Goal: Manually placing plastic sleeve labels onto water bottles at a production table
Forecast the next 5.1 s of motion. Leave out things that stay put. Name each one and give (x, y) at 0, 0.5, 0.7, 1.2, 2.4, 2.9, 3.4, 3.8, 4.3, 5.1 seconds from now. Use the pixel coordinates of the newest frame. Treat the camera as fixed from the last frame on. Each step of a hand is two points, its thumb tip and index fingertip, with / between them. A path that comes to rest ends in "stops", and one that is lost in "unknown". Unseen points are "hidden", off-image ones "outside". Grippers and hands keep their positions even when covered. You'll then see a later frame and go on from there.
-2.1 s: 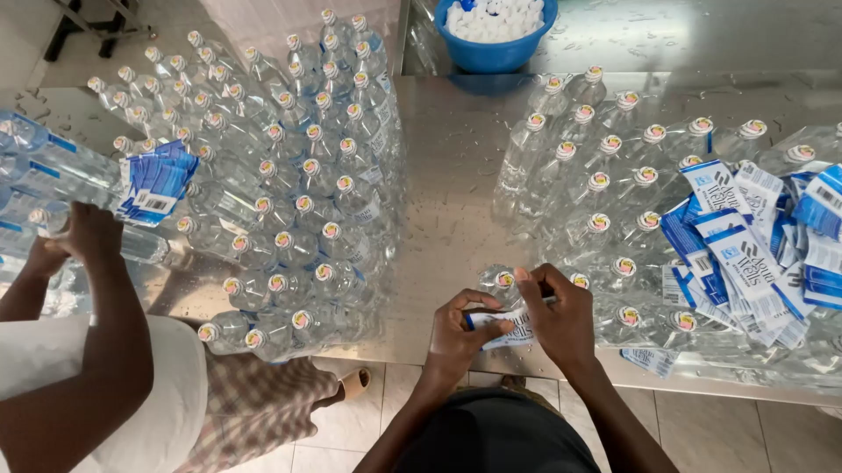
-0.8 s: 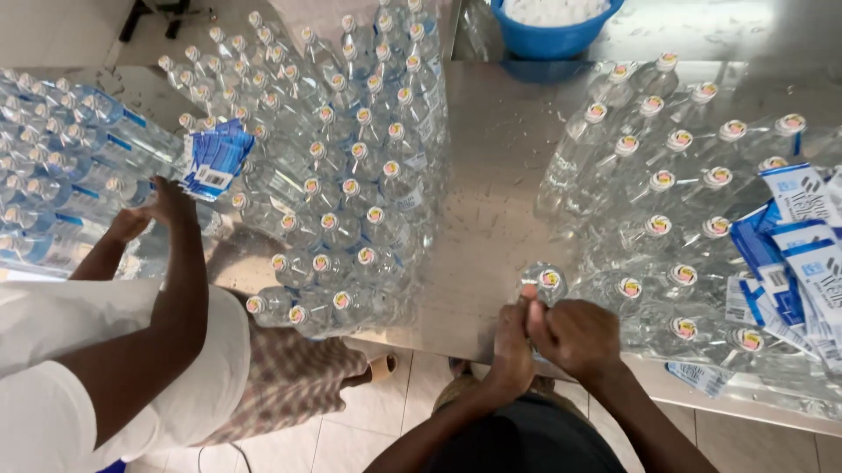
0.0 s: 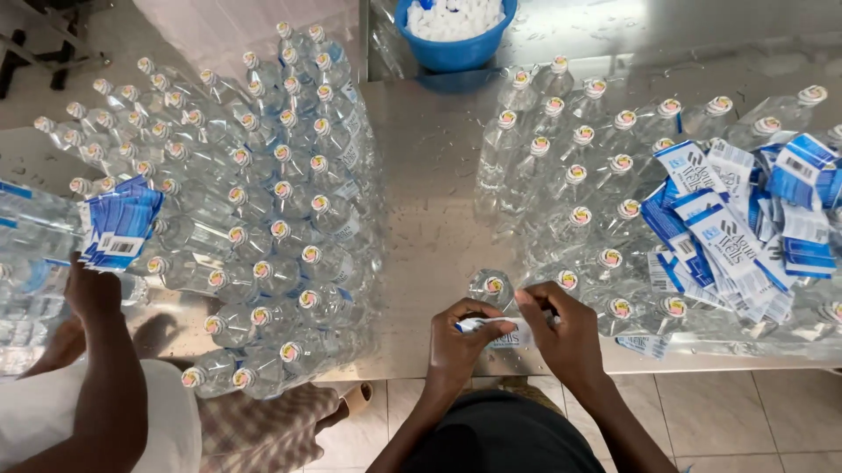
clear capped water bottle: (491, 293) (491, 293) (491, 293) (491, 293) (491, 293) (491, 293) (491, 294) (493, 292) (490, 294) (474, 305)
blue and white sleeve label: (497, 330) (512, 335) (511, 330) (524, 334) (501, 345) (491, 283) (497, 288) (496, 284) (492, 282) (472, 299)
left hand: (514, 323)/(500, 315) (519, 322)/(508, 320) (527, 323)/(509, 322) (472, 349)/(528, 333) (483, 298)/(478, 329) (490, 278)/(496, 256) (478, 286)/(486, 266) (476, 263)/(488, 262) (468, 283)/(485, 262) (479, 315)/(458, 273)
right hand: (521, 299)/(520, 307) (518, 342)/(509, 317) (523, 339)/(519, 324) (544, 328)/(546, 333) (527, 357)/(522, 352) (512, 307)/(499, 304) (505, 316)/(505, 314) (502, 317)/(500, 313) (481, 323)/(512, 279) (488, 290)/(487, 261)

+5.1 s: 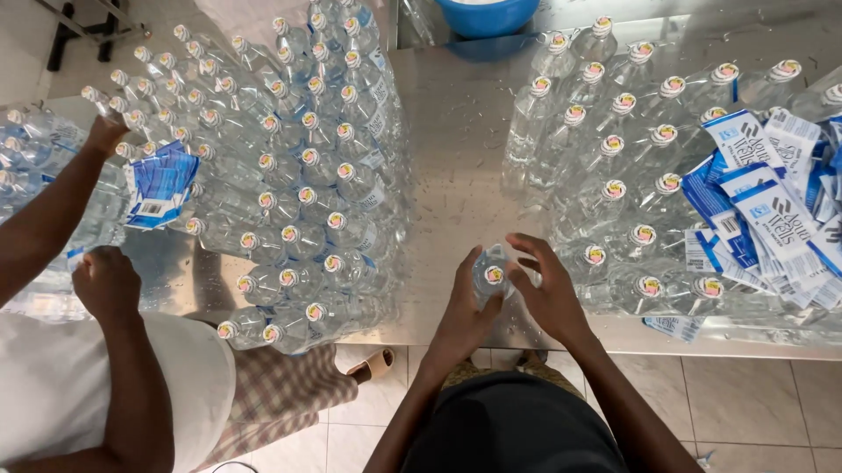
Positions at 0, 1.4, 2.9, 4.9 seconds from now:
clear capped water bottle: (493, 280) (494, 282) (499, 287) (399, 51)
blue and white sleeve label: (492, 273) (495, 285) (502, 296) (397, 46)
left hand: (498, 289)/(479, 247) (476, 285)/(475, 258) (460, 287)/(468, 275) (489, 300)/(502, 302)
right hand: (509, 265)/(509, 237) (518, 285)/(503, 252) (532, 292)/(521, 263) (527, 105)/(542, 99)

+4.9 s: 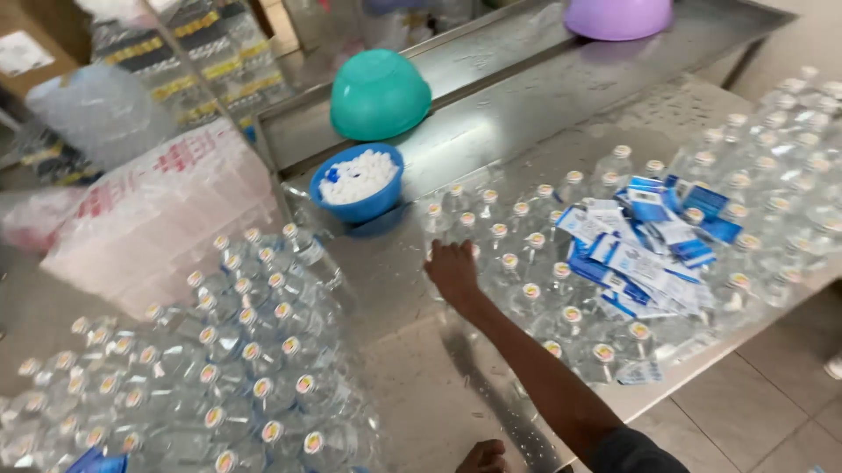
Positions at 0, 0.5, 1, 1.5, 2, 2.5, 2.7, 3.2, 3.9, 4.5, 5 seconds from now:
clear capped water bottle: (450, 279) (479, 414) (490, 414) (490, 414) (490, 414) (490, 414) (490, 414) (490, 414) (490, 414) (490, 414) (481, 425)
blue and white sleeve label: (641, 267) (641, 267) (630, 266) (577, 342) (519, 416) (515, 444) (528, 440) (504, 455) (470, 439) (471, 436) (475, 417)
left hand: (487, 447)/(499, 442) (489, 431)/(441, 405) (481, 446)/(440, 410) (490, 390)/(510, 367) (519, 408)/(509, 403) (483, 402)/(496, 445) (500, 413)/(521, 452) (500, 429)/(480, 430) (490, 432)/(465, 422) (466, 425)/(462, 406) (456, 408)/(459, 399)
right hand: (431, 261)/(440, 253) (475, 394)/(476, 391) (621, 291)/(621, 265) (600, 368)/(581, 353) (518, 369)/(525, 380) (506, 455)/(523, 456) (502, 393)/(529, 414) (533, 382)/(507, 377) (523, 422)/(495, 388) (487, 403)/(478, 398) (487, 404)/(476, 395)

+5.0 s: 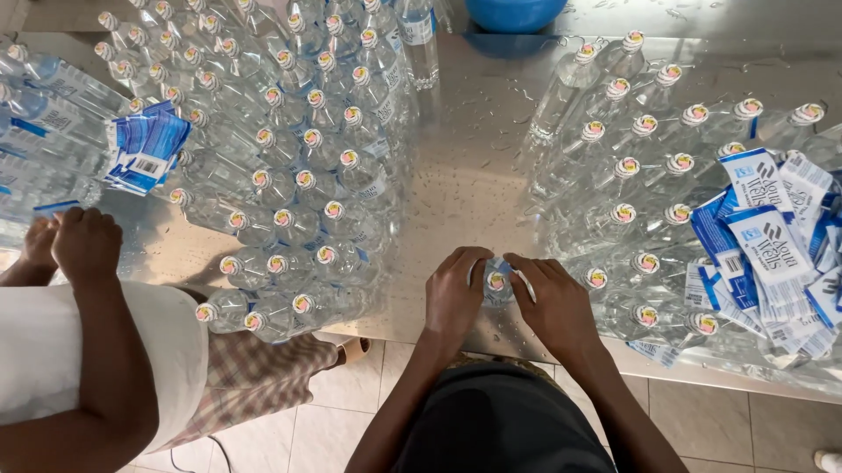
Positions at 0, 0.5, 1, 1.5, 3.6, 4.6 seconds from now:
clear capped water bottle: (496, 288) (495, 289) (496, 290) (498, 288) (439, 95) (425, 71)
blue and white sleeve label: (496, 279) (496, 281) (496, 286) (500, 296) (437, 97) (426, 61)
clear capped water bottle: (562, 97) (562, 97) (562, 97) (562, 97) (562, 97) (513, 187)
left hand: (482, 261)/(491, 256) (476, 269)/(489, 253) (474, 287)/(481, 251) (472, 282)/(481, 256) (101, 192)/(97, 175) (457, 300)/(465, 295)
right hand: (513, 276)/(508, 263) (513, 276)/(506, 265) (507, 295)/(507, 259) (514, 300)/(515, 263) (425, 126)/(458, 97) (505, 165)/(514, 148)

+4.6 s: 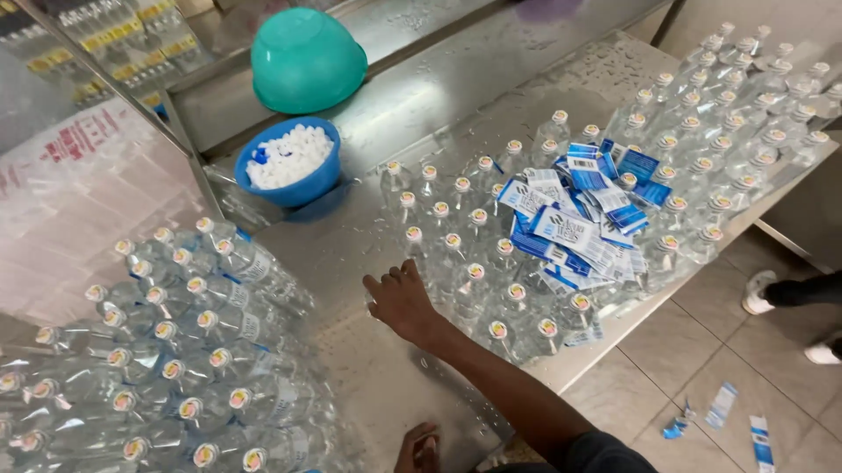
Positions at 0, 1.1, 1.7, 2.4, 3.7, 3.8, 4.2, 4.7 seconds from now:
clear capped water bottle: (397, 313) (439, 388) stops
blue and white sleeve label: (568, 230) (582, 227) (507, 364) (463, 458) (422, 433) (442, 418) (423, 428) (430, 417)
left hand: (432, 439)/(436, 427) (500, 385)/(507, 377) (477, 376)/(464, 367) (429, 410)/(442, 395) (456, 422)/(412, 406) (457, 415)/(428, 397) (437, 420)/(427, 412) (415, 416)/(420, 395)
right hand: (378, 303)/(375, 287) (580, 245)/(571, 240) (550, 347)/(520, 326) outside (465, 410)/(444, 384) (449, 414)/(426, 386) (443, 386)/(423, 388) (442, 382)/(429, 382)

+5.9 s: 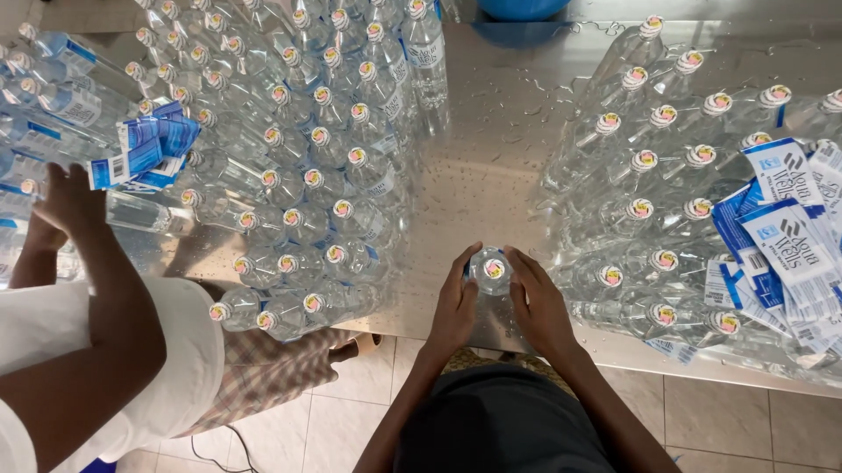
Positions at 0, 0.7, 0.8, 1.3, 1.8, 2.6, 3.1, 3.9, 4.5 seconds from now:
clear capped water bottle: (492, 277) (493, 280) (493, 278) (492, 280) (492, 277) (477, 267) (448, 120) (431, 95) (431, 95)
blue and white sleeve label: (491, 272) (493, 287) (494, 286) (493, 290) (492, 288) (477, 274) (447, 129) (432, 91) (432, 91)
clear capped water bottle: (581, 160) (581, 160) (581, 160) (581, 160) (581, 160) (581, 160) (581, 160) (541, 227) (525, 285)
left hand: (472, 276)/(479, 244) (465, 279)/(473, 248) (466, 278)/(475, 249) (465, 283)/(471, 250) (462, 286)/(465, 266) (452, 271)/(450, 268) (112, 229)/(127, 241) (509, 288)/(500, 255) (493, 302)/(478, 268)
right hand: (514, 279)/(503, 251) (510, 287)/(510, 248) (510, 287)/(510, 248) (513, 288)/(513, 248) (513, 286)/(518, 246) (465, 287)/(499, 257) (440, 155)/(460, 118) (537, 191)/(543, 186) (751, 265)/(780, 237)

